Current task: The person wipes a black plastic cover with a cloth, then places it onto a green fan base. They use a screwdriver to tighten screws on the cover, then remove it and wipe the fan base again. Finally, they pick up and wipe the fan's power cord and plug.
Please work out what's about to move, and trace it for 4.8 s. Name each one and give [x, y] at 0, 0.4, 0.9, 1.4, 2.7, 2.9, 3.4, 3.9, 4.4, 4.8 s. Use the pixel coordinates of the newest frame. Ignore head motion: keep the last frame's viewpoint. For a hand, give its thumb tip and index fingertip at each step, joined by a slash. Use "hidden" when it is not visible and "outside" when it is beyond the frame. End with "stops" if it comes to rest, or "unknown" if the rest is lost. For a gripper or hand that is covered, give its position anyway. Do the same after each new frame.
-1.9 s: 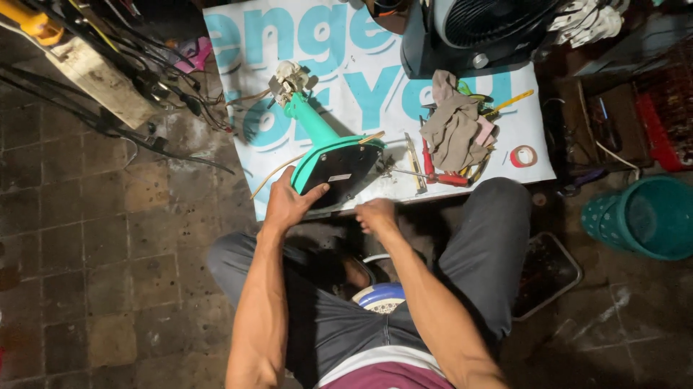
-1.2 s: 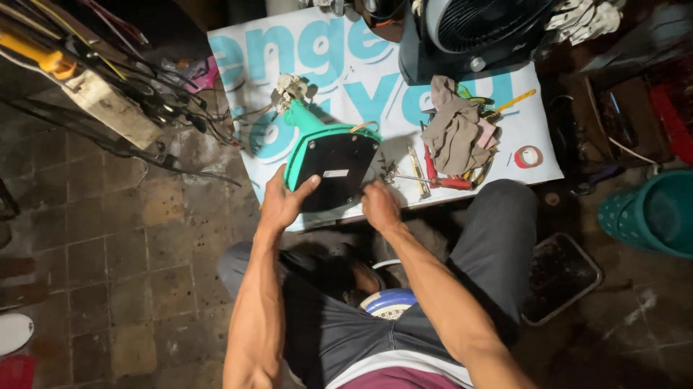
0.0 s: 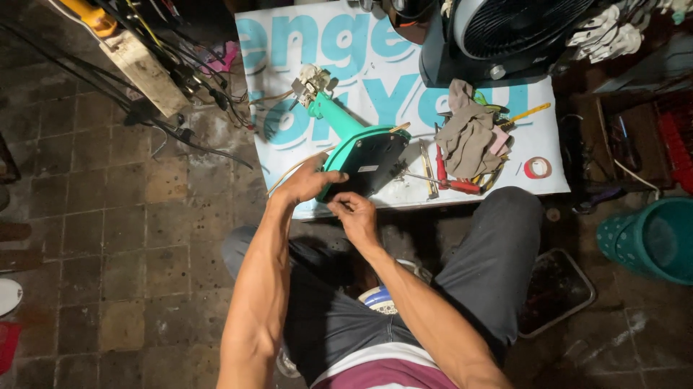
red-handled screwdriver: [445, 183] [445, 183] [445, 183] [445, 183] [443, 180] [394, 227] [362, 230] stops
right hand: [330, 204]/[333, 200] [335, 202]/[335, 200] [332, 203]/[334, 200] [331, 203]/[333, 202] [437, 183]/[437, 173] [386, 221]/[384, 210] [360, 232]/[356, 218] stops

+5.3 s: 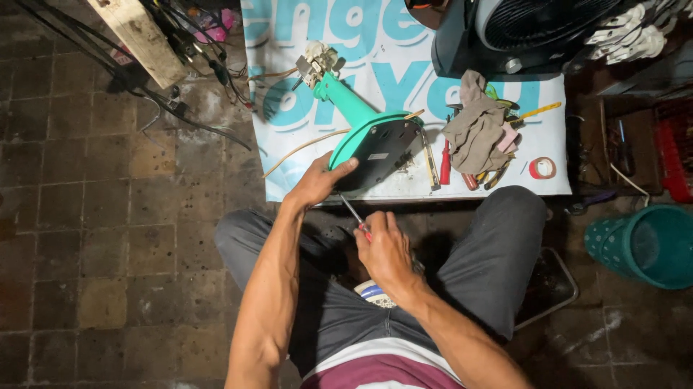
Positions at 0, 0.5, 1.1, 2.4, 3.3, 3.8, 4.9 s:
red-handled screwdriver: [365, 228] [366, 224] [365, 227] [365, 225] [416, 211] [410, 207] [413, 206]
left hand: [362, 157]/[352, 166] [366, 158]/[352, 170] [366, 158]/[353, 169] [369, 162]/[346, 172] [364, 185]/[360, 183] [375, 171]/[364, 167] [372, 171]/[362, 165]
right hand: [357, 233]/[369, 223] [361, 221]/[367, 228] [349, 230]/[367, 227] [357, 223]/[361, 217] [412, 217]/[412, 212] [402, 209]/[401, 204] [394, 207]/[408, 209]

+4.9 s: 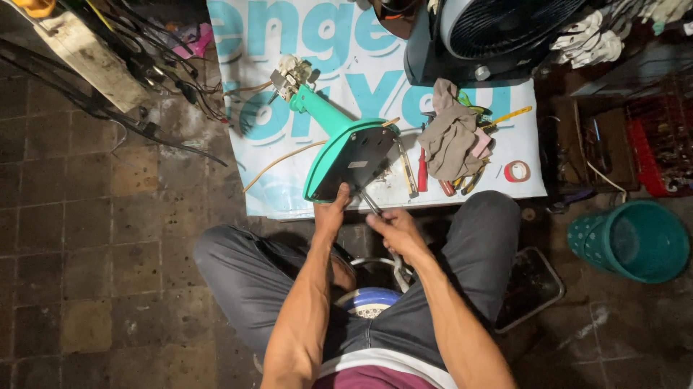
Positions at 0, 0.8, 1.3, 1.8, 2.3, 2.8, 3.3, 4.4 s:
red-handled screwdriver: [383, 218] [382, 218] [382, 218] [382, 218] [373, 212] [388, 215] [394, 179] [387, 171]
left hand: [348, 182]/[339, 176] [349, 182]/[344, 182] [348, 182]/[342, 181] [346, 182]/[342, 183] [345, 181]/[343, 186] [341, 185]/[332, 183] [365, 151]/[343, 114] [358, 141]/[350, 118]
right hand: [370, 218]/[386, 219] [374, 223]/[386, 222] [382, 214]/[378, 228] [377, 212]/[380, 214] [371, 205]/[371, 220] [381, 218]/[379, 225] [389, 183]/[388, 165] [383, 169]/[382, 175]

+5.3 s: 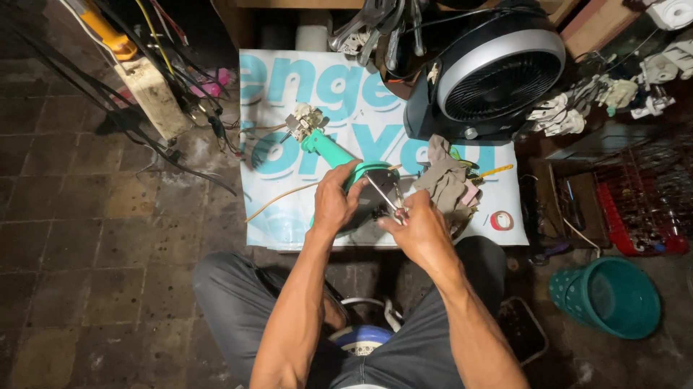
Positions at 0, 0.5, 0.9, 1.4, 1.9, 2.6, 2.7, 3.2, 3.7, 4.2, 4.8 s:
red-handled screwdriver: [397, 213] [398, 207] [399, 209] [390, 208] [391, 213] [415, 233] [417, 230] [419, 219] stops
left hand: [367, 182]/[361, 161] [365, 182]/[358, 162] [366, 181]/[359, 163] [377, 178]/[364, 168] [375, 180]/[364, 168] [366, 185]/[361, 166] [370, 179]/[370, 164] [383, 186]/[382, 173] [383, 185]/[380, 173] stops
right hand: [381, 223]/[403, 208] [393, 207]/[400, 212] [390, 210]/[399, 216] [383, 206]/[392, 215] [385, 201]/[383, 215] [414, 234]/[409, 231] [411, 231]/[411, 225] [415, 220]/[415, 211] [413, 222]/[412, 213] [407, 217]/[407, 218] [400, 226]/[419, 222]

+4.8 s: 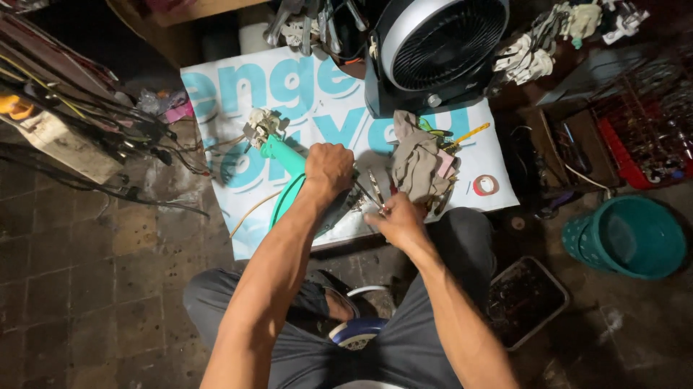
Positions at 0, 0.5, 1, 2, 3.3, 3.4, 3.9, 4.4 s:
green fan base with black bottom cover: [309, 179] [305, 181] [303, 181] [301, 181] [291, 189] stops
red-handled screwdriver: [383, 210] [381, 212] [381, 210] [377, 213] [356, 219] [353, 219] stops
left hand: [349, 174]/[341, 169] [348, 179]/[335, 171] [344, 174]/[334, 172] [335, 176]/[332, 175] [320, 190]/[308, 179] [316, 190]/[303, 183] [304, 177]/[301, 184] [301, 175]/[305, 184]
right hand: [366, 218]/[389, 208] [372, 212]/[381, 213] [377, 202]/[377, 222] [366, 209]/[376, 208] [350, 228]/[349, 207] [350, 226]/[347, 205] [348, 226]/[344, 206] [337, 214]/[354, 212]

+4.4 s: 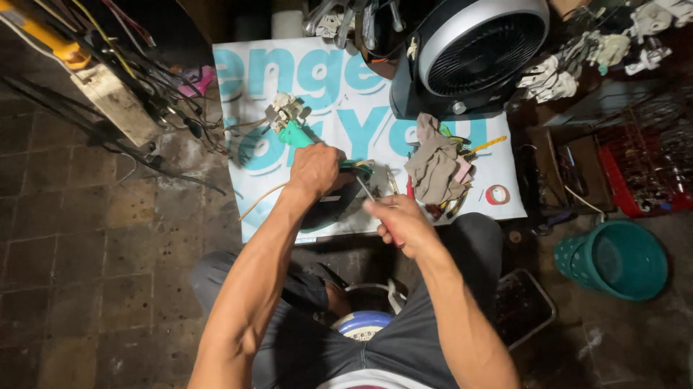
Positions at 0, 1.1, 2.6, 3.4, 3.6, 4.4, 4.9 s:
red-handled screwdriver: [377, 209] [376, 205] [369, 205] [407, 194] [405, 188] [409, 196] [409, 196]
grey-beige cloth: [434, 168] [434, 168] [434, 168] [434, 168] [434, 168] [436, 163] [455, 160]
left hand: [337, 161]/[337, 171] [336, 166]/[335, 170] [342, 168]/[339, 169] [331, 188]/[316, 161] [324, 193]/[305, 172] [322, 200]/[303, 184] [326, 200]/[305, 178]
right hand: [366, 203]/[378, 204] [376, 204]/[384, 211] [365, 197]/[373, 212] [404, 193]/[403, 190] [404, 188]/[408, 184] [442, 154]/[441, 151] [491, 131]/[483, 121]

